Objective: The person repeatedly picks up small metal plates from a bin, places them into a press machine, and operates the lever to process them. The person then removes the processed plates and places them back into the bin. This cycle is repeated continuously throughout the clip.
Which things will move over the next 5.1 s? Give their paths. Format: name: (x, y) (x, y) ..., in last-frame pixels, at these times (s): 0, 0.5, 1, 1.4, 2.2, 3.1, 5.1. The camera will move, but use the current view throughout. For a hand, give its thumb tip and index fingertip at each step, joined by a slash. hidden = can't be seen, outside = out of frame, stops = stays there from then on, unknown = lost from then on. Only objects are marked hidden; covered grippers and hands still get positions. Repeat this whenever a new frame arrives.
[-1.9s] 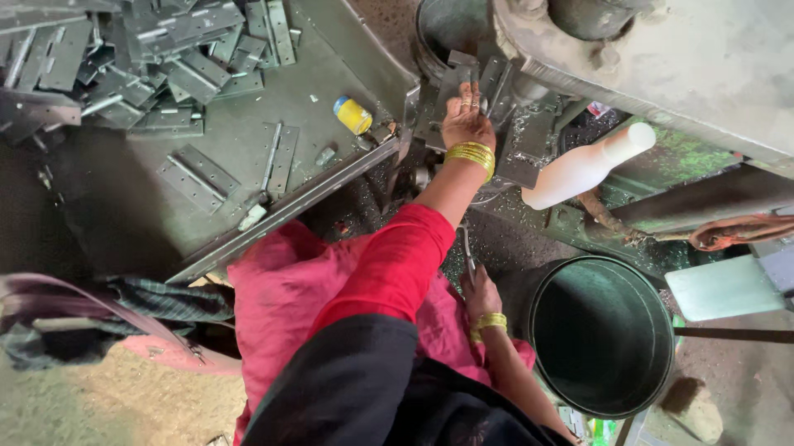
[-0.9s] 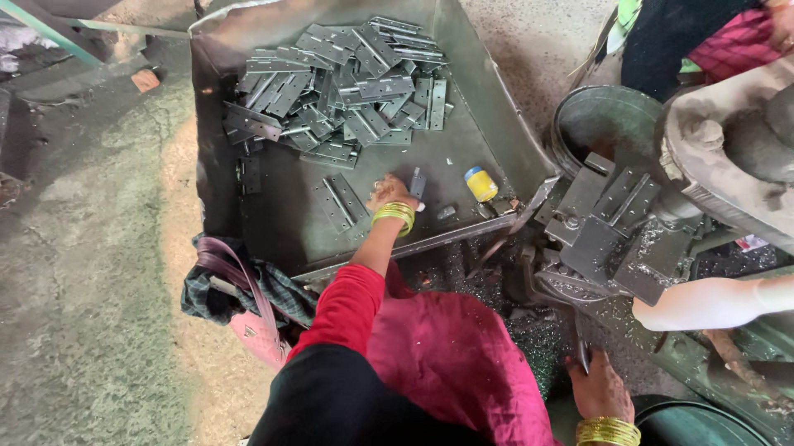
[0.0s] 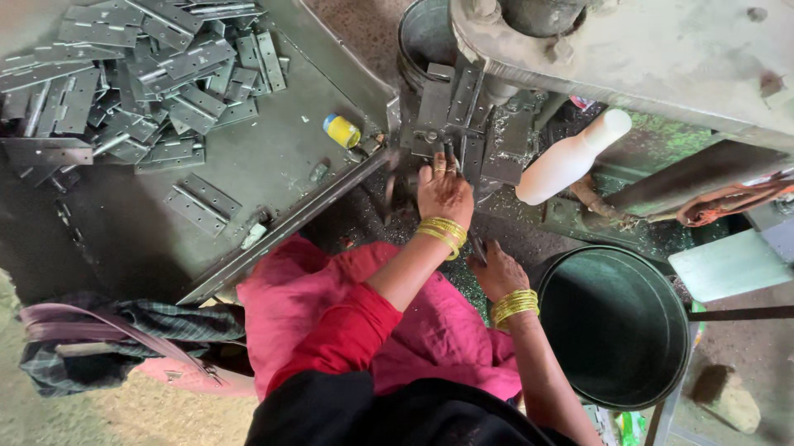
bent metal press lever: (473, 238) (465, 235) (471, 234) (469, 231) (468, 219) (465, 235) (479, 231)
steel hinge plate: (462, 151) (468, 134) (471, 120) (475, 104) (468, 136) (470, 135) (477, 99)
steel hinge plate: (202, 203) (202, 203) (202, 203) (202, 203) (202, 203) (202, 203) (223, 204)
left hand: (463, 185)/(456, 168) (454, 155)/(453, 132) (448, 154)/(456, 127) (455, 141)/(457, 123) (469, 167)/(471, 150) (462, 164)/(457, 136) (215, 201)/(229, 169)
right hand: (470, 257)/(485, 247) (469, 265)/(482, 261) (470, 269)/(485, 268) (470, 269)/(484, 269) (483, 238)/(498, 222) (464, 269)/(478, 271) (482, 266)/(499, 265)

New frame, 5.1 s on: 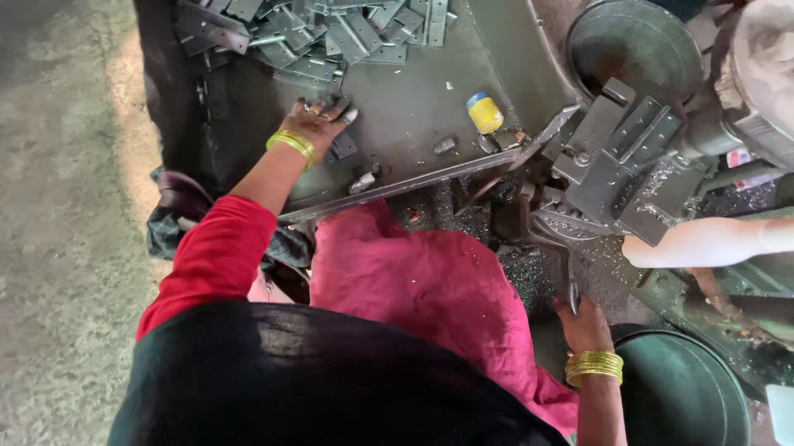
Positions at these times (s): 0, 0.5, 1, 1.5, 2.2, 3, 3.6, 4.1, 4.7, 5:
bent metal press lever: (564, 258) (555, 249) (559, 250) (567, 251) (547, 258) (549, 262) (571, 247) (568, 251) (558, 261) (563, 256)
steel hinge plate: (335, 139) (349, 136) (528, 186) (624, 171) (631, 152) (653, 122) (664, 167) (616, 174) (638, 148) (646, 150)
left hand: (319, 131)/(343, 106) (344, 150)/(315, 100) (510, 161)/(524, 132) (585, 192)/(593, 172) (591, 175)/(591, 159) (614, 149)/(611, 131) (624, 194)/(642, 169) (586, 196)/(590, 167) (597, 181)/(589, 176) (599, 170)/(597, 154)
right hand: (555, 294)/(571, 299) (549, 292)/(562, 298) (550, 288)/(563, 294) (554, 281)/(572, 288) (534, 291)/(547, 297) (536, 292)/(549, 295) (556, 277)/(573, 284) (554, 281)/(575, 286) (547, 295)/(561, 299) (552, 289)/(568, 295)

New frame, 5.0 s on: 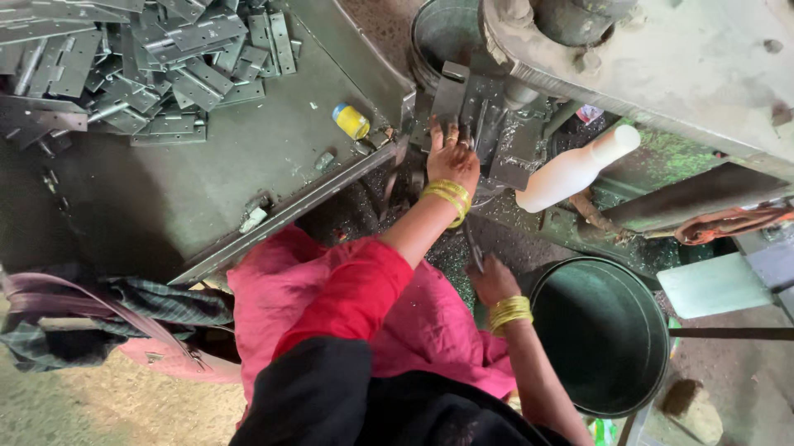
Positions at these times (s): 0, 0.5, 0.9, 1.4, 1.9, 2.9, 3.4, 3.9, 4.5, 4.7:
bent metal press lever: (469, 233) (471, 231) (472, 233) (467, 253) (468, 222) (470, 238) (461, 244) (463, 242) (466, 242) (468, 226)
steel hinge plate: (484, 124) (486, 115) (485, 105) (477, 107) (477, 107) (477, 107) hidden hidden hidden hidden
steel hinge plate: hidden hidden hidden (192, 105) (209, 93) (475, 149) (473, 125) (485, 114) (483, 98) (466, 152)
left hand: (462, 150)/(458, 137) (467, 142)/(468, 123) (475, 123)/(469, 96) (407, 161)/(403, 136) (220, 111)/(219, 110) (460, 166)/(462, 151) (462, 156)/(464, 136) (465, 143)/(465, 123) (467, 136)/(464, 123) (449, 187)/(454, 163)
right hand: (468, 265)/(484, 266) (469, 269)/(487, 269) (472, 269)/(488, 268) (486, 276)/(505, 257) (512, 227)/(533, 219) (470, 267)/(484, 264) (459, 274)/(474, 278) (461, 273)/(477, 271) (467, 278)/(484, 278) (495, 233)/(526, 213)

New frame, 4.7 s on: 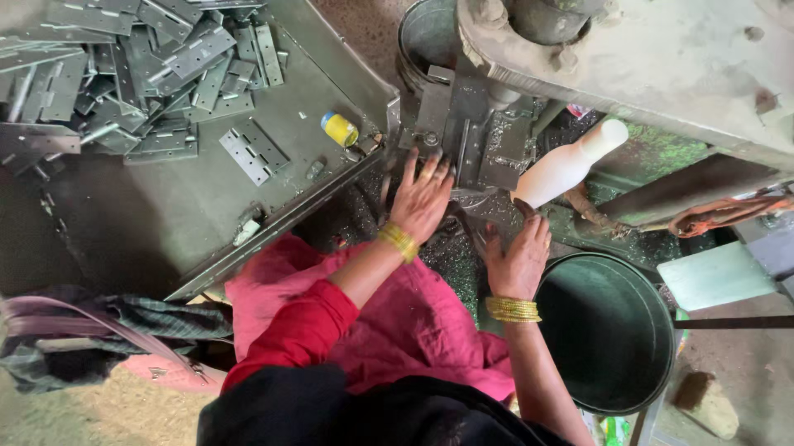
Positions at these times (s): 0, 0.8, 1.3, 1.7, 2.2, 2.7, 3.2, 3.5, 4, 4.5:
bent metal press lever: (466, 223) (472, 233) (473, 236) (470, 236) (468, 244) (464, 238) (481, 213) (479, 210) (476, 224) (464, 237)
steel hinge plate: (462, 149) (469, 152) (478, 133) (480, 116) (479, 100) (477, 105) (477, 105) (477, 105) (477, 105) hidden
steel hinge plate: (254, 151) (254, 151) (254, 151) (254, 151) (254, 151) (229, 141) (263, 153) (252, 137) (483, 145) (477, 133)
left hand: (447, 184)/(451, 160) (460, 171)/(457, 160) (463, 159)/(460, 145) (456, 157)/(455, 138) (467, 132)/(466, 110) (303, 148)/(286, 140) (260, 160)/(228, 163) (253, 153)/(219, 154) (475, 192)/(487, 167) (458, 160)/(458, 143)
right hand: (493, 229)/(524, 208) (469, 259)/(489, 252) (470, 275)/(485, 278) (471, 276)/(486, 278) (468, 274)/(483, 278) (498, 248)/(513, 235) (498, 228)/(516, 219) (501, 227)/(519, 214) (490, 243)/(501, 232) (460, 268)/(471, 270)

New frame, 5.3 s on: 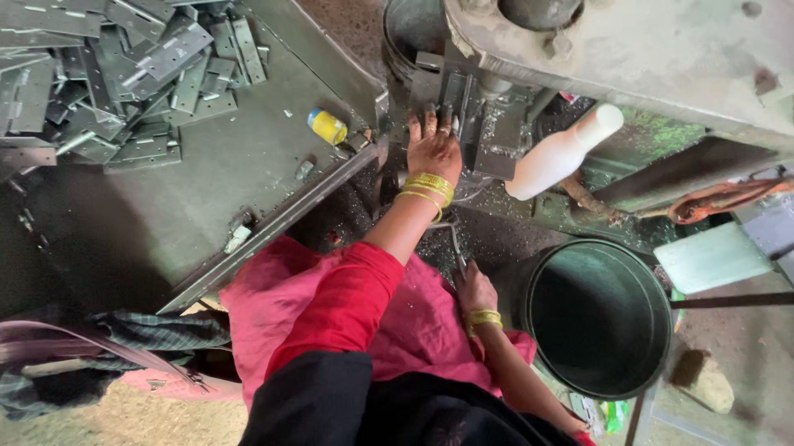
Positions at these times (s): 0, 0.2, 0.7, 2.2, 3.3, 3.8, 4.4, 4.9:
bent metal press lever: (454, 235) (457, 226) (463, 216) (461, 221) (460, 243) (455, 217) (465, 212) (478, 215)
steel hinge plate: hidden hidden hidden hidden hidden (251, 70) (275, 117) (249, 148)
left hand: (450, 135)/(451, 109) (445, 134)/(447, 109) (443, 160)/(442, 132) (449, 144)/(443, 125) (429, 142)/(424, 123) (269, 89)/(255, 70) (282, 137)/(263, 111) (254, 164)/(240, 140)
right hand: (454, 264)/(469, 260) (459, 267)/(476, 267) (487, 235)/(508, 214) (465, 260)/(478, 261) (459, 284)/(470, 283) (501, 227)/(509, 211) (498, 221)/(507, 215) (496, 231)/(510, 224)

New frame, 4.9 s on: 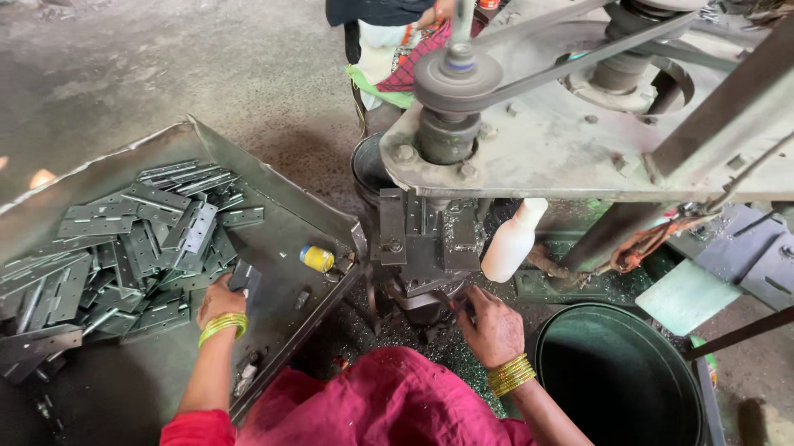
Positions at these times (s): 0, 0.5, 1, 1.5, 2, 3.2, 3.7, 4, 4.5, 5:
bent metal press lever: (442, 296) (448, 285) (448, 285) (433, 305) (436, 315) (435, 314) (433, 310) (433, 302) (437, 306) (435, 315)
steel hinge plate: (242, 280) (437, 342) (439, 327) (409, 242) (411, 230) (407, 205) (404, 187) (411, 241) (419, 223) (409, 229)
left hand: (247, 293)/(234, 275) (437, 336)/(440, 313) (418, 325)/(424, 309) (418, 276)/(418, 254) (409, 255)/(407, 249) (410, 236)/(410, 221) (407, 213)/(401, 200) (413, 275)/(409, 251) (423, 240)/(418, 228) (410, 253)/(405, 243)
right hand: (456, 307)/(466, 299) (450, 328)/(452, 317) (465, 320)/(466, 310) (439, 326)/(448, 311) (440, 350)/(455, 348) (446, 346)/(459, 347) (445, 353)/(456, 349) (460, 308)/(466, 295) (441, 323)/(456, 301) (441, 347)/(456, 345)

